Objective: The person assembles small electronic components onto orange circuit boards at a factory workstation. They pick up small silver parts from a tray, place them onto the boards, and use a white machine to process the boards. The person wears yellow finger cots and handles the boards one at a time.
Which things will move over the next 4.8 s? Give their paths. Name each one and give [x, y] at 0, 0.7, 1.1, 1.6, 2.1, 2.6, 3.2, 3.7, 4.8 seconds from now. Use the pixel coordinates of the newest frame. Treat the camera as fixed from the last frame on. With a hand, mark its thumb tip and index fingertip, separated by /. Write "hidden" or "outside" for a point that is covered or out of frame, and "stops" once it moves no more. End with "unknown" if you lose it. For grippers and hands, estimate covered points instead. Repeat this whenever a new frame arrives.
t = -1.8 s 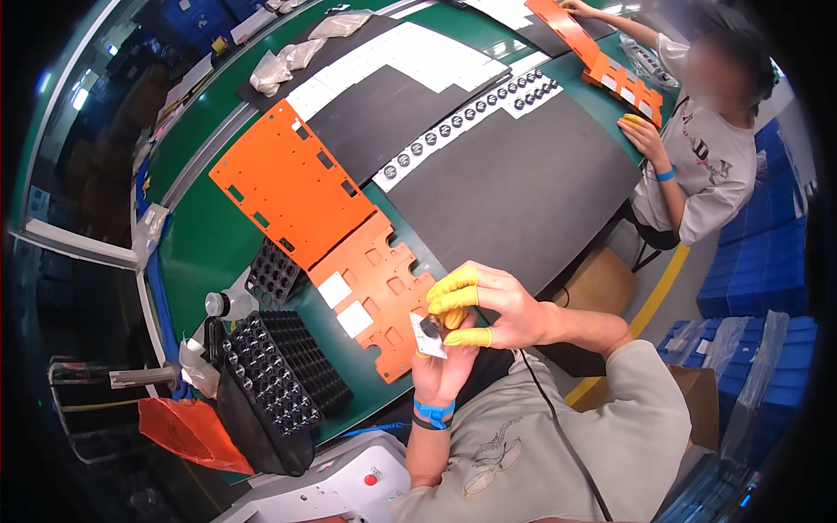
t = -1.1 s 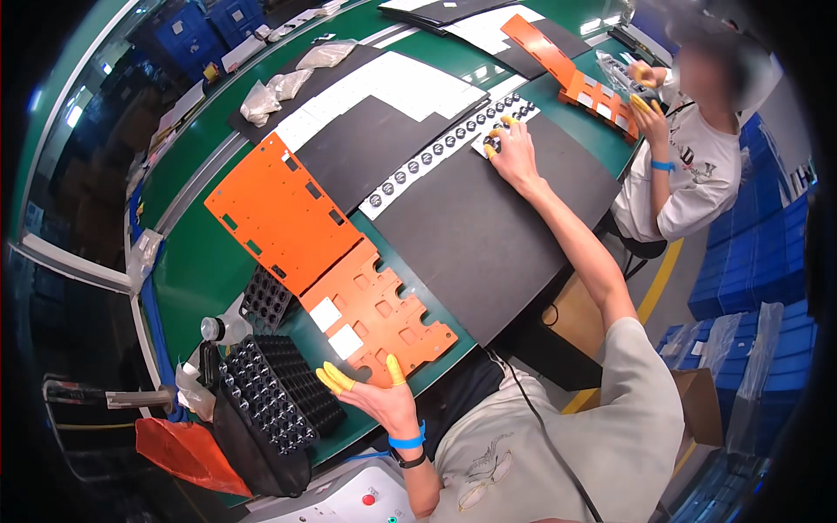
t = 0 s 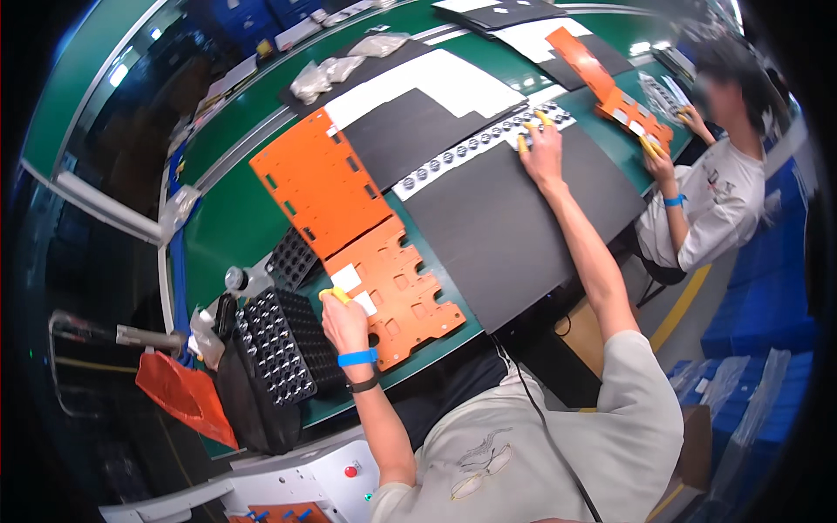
white circuit board with black lens: [347, 278] [396, 268] [464, 240] [511, 152] [509, 147] [513, 144] [513, 144] hidden hidden
white circuit board with black lens: [364, 305] [390, 323] [456, 298] [428, 304] [430, 305] [401, 306] [449, 217] [500, 157] hidden
left hand: [343, 298]/[334, 299] [381, 285]/[394, 275] [439, 263]/[452, 257] [408, 271]/[407, 260] [410, 272]/[409, 260] [391, 279]/[416, 255] [403, 278]/[401, 265] [391, 292]/[395, 282] [386, 294]/[398, 285]
right hand: [522, 138]/[527, 124] [498, 167]/[497, 157] [469, 248]/[471, 229] [510, 153]/[513, 144] [510, 150]/[513, 142] [442, 282]/[437, 255] [459, 227]/[461, 211] [503, 158]/[504, 147] [452, 113]/[468, 98]

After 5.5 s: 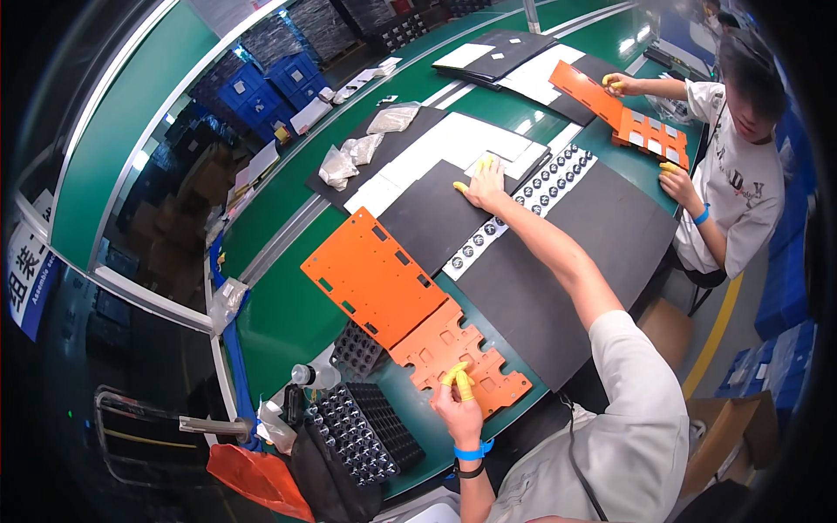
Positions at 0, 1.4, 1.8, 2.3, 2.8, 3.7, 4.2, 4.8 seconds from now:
bunch of small white circuit boards: [481, 170] [466, 196] [462, 199] [442, 199] [448, 215] hidden hidden hidden
right hand: [454, 183]/[482, 161] [462, 174]/[469, 164] [450, 184]/[457, 174] [429, 211]/[442, 192] [423, 220]/[422, 215] [439, 204]/[439, 202] stops

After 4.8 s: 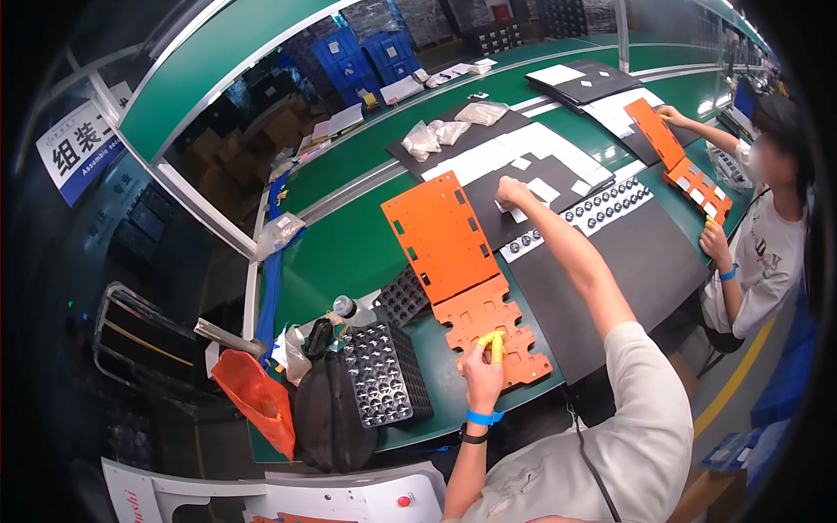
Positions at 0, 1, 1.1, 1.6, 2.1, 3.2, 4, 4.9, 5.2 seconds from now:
bunch of small white circuit boards: hidden hidden hidden hidden [515, 331] [495, 314] [496, 310] [502, 307] [503, 305]
left hand: [498, 342]/[499, 335] [541, 403]/[533, 404] [536, 407]/[528, 408] [537, 389]/[534, 385] [495, 300]/[530, 295] [480, 297]/[504, 291] [483, 293]/[506, 287] [488, 292]/[511, 286] [489, 288]/[513, 283]
right hand: [504, 200]/[506, 192] [493, 198]/[498, 186] [492, 199]/[495, 186] [495, 204]/[482, 188] [525, 341]/[507, 323] [504, 219]/[507, 215] [517, 202]/[515, 194] [511, 220]/[509, 211] [517, 206]/[510, 196]

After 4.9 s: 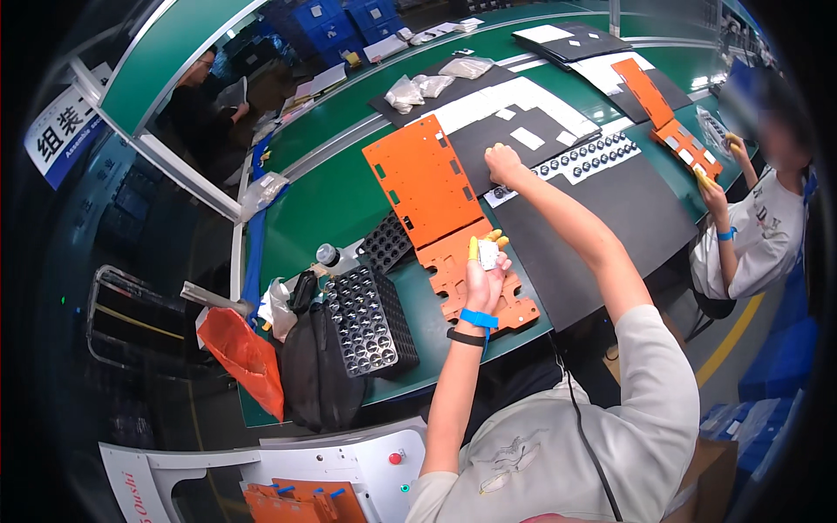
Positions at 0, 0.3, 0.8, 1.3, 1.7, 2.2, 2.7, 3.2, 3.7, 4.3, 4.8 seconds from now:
bunch of small white circuit boards: [488, 254] [489, 252] [481, 266] [485, 264] [485, 266] [487, 265] [489, 265] [488, 266] [475, 318] [463, 345] [452, 350]
left hand: [472, 238]/[497, 232] [474, 234]/[499, 230] [459, 245]/[488, 232] [459, 243]/[490, 233] [460, 247]/[489, 236] [462, 246]/[491, 237] [468, 242]/[494, 233] [459, 244]/[487, 232] [450, 295]/[465, 282] [442, 329]/[458, 316] [427, 327]/[448, 313]
right hand: [495, 170]/[494, 161] [502, 155]/[495, 145] [487, 270]/[478, 247] [519, 142]/[527, 128] [522, 144]/[527, 139] [525, 132]/[526, 131] [527, 122]/[526, 117] [506, 260]/[492, 251] [444, 312]/[444, 301] [339, 316]/[353, 299] [422, 338]/[419, 320]

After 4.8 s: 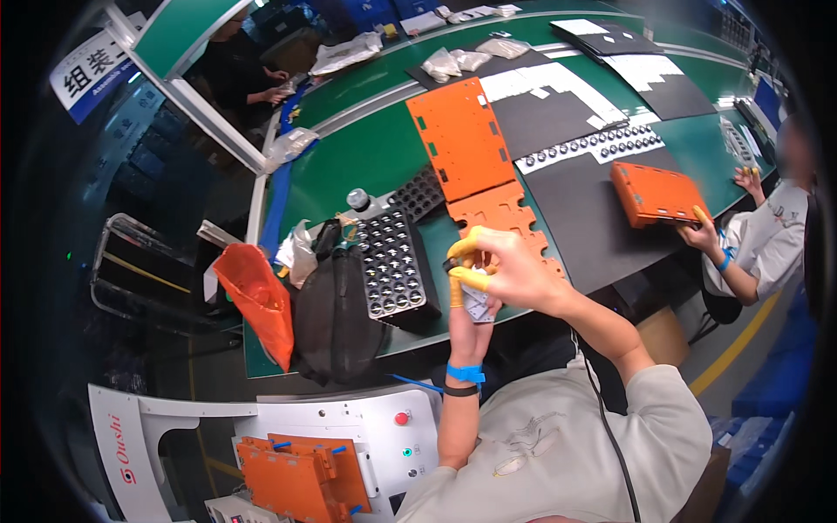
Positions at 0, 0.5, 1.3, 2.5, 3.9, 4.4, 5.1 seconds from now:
bunch of small white circuit boards: [477, 303] [483, 304] [494, 304] [461, 291] [467, 294] hidden hidden
small white circuit board: hidden [487, 280] [498, 276] [521, 205] hidden hidden hidden
small round black lens: [451, 265] [500, 278] [499, 284] hidden hidden hidden hidden
orange hinged fixture: [658, 195] [658, 195] [658, 195] [658, 195] [653, 202] [500, 318] [358, 518]
left hand: [454, 277]/[476, 265] [454, 283]/[478, 262] [468, 279]/[494, 266] [463, 294]/[453, 275] [483, 309]/[462, 279] [508, 308]/[503, 261] [324, 488]/[328, 456]
right hand: [456, 278]/[454, 261] [509, 283]/[499, 271] [511, 303]/[501, 277] [522, 207]/[530, 216] [688, 222]/[681, 213] [633, 229]/[617, 215] [502, 334]/[462, 306]

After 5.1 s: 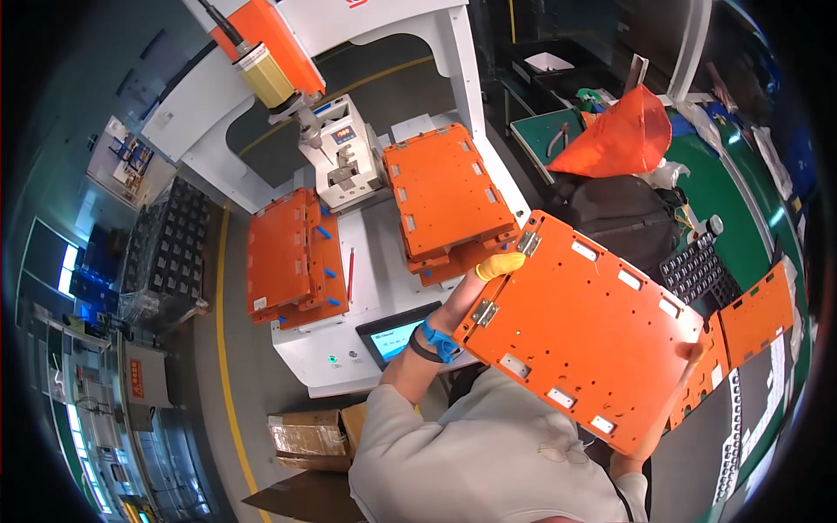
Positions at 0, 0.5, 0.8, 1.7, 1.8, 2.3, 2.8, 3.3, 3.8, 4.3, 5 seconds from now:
orange hinged fixture: [585, 329] [628, 300] [648, 299] [625, 284] [615, 270] [462, 191] [452, 191] [477, 195] [480, 183] stops
orange hinged fixture: [446, 191] [446, 191] [445, 191] [425, 172] [411, 178] [258, 295] [254, 292] [266, 289] hidden hidden outside
left hand: [502, 248]/[536, 246] [476, 260]/[494, 258] [477, 245]/[475, 252] [407, 185]/[407, 170] [379, 212]/[381, 188] [302, 402]/[262, 363] [294, 401]/[254, 367] [305, 403]/[261, 366] unknown
right hand: [671, 393]/[682, 351] [690, 386]/[687, 343] [703, 388]/[696, 344] [673, 335]/[657, 294] [653, 305]/[634, 267] [486, 188]/[471, 184] [474, 183]/[439, 204] [462, 220]/[442, 231] [465, 303]/[471, 298] [482, 306]/[485, 302] [494, 310]/[501, 308]

